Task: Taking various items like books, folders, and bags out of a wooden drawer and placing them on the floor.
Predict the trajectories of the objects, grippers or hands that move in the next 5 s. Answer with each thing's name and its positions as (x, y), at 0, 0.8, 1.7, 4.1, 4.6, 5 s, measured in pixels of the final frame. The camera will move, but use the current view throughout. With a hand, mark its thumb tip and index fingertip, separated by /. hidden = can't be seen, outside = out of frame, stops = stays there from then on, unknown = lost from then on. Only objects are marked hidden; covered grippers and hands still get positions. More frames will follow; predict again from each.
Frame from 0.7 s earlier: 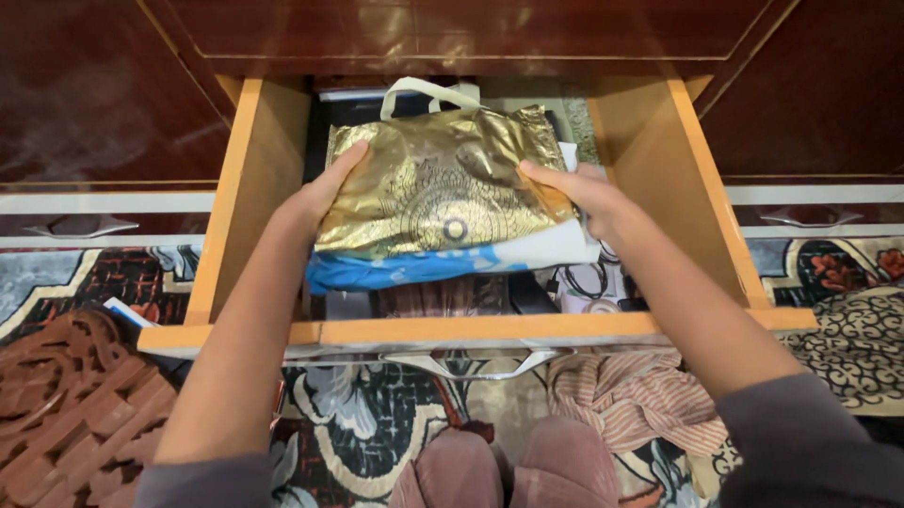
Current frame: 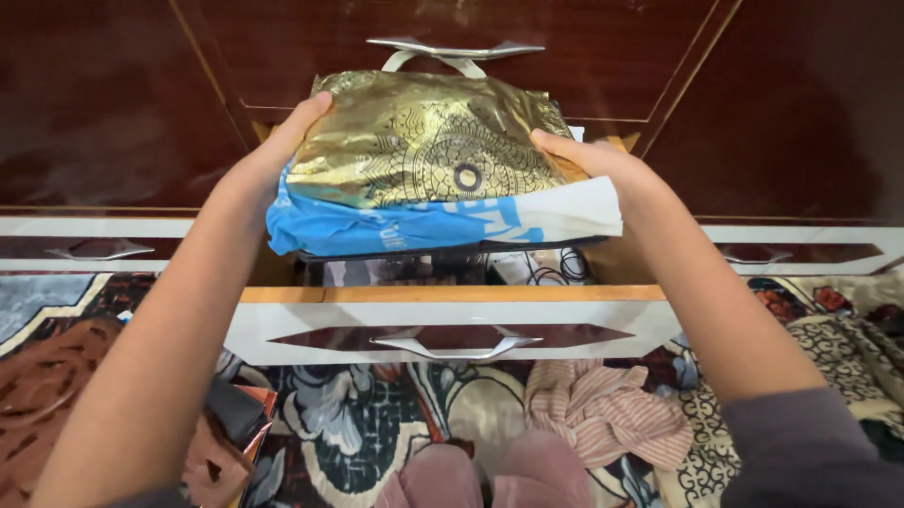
stack of gold and blue bags: (441, 162) (273, 316) outside outside outside hidden
left hand: (328, 92)/(359, 123) (46, 271)/(129, 293) outside outside (240, 259)/(232, 237) (332, 193)/(329, 198)
right hand: (532, 133)/(548, 171) (386, 254)/(442, 270) outside outside (435, 255)/(418, 243) (475, 200)/(473, 210)

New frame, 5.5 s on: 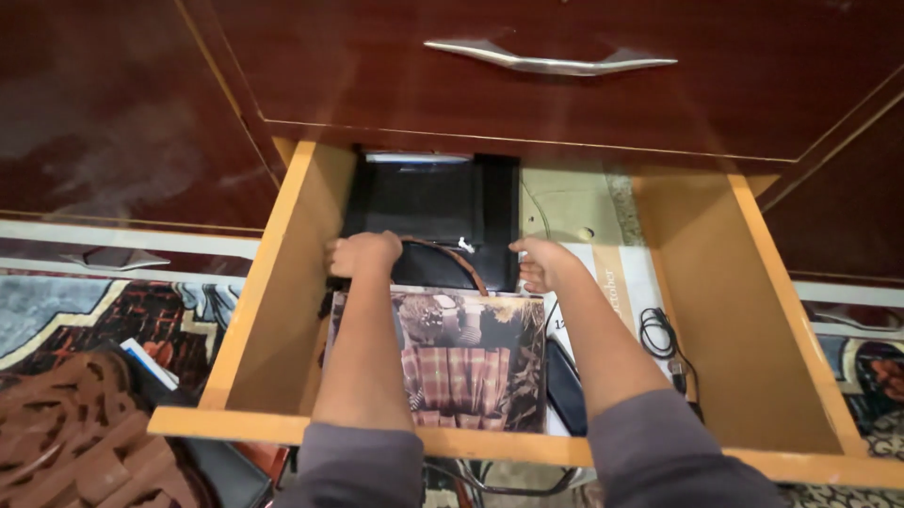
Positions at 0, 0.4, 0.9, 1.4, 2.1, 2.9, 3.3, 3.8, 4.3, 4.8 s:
black zip pouch with colorful notebook: (417, 195) (417, 195) (417, 195) (421, 193) (430, 205) (451, 225) (455, 205) (450, 229) (450, 324) (472, 486)
black folder with gray stripe: (455, 254) (457, 258) (451, 253) (455, 237) (469, 259) (483, 298) stops
left hand: (383, 233)/(353, 252) (379, 216)/(349, 250) (374, 212)/(361, 250) (363, 218)/(342, 256) (379, 247)/(338, 259) (397, 215)/(369, 232) (411, 233)/(388, 240) (413, 267)/(385, 243) (381, 388)/(363, 317) outside
right hand: (508, 249)/(521, 262) (484, 254)/(513, 251) (475, 237)/(498, 241) (491, 209)/(508, 216) (554, 244)/(563, 258) (548, 274)/(577, 269) (493, 232)/(505, 253) (513, 260)/(519, 263) (541, 339)/(544, 319) outside

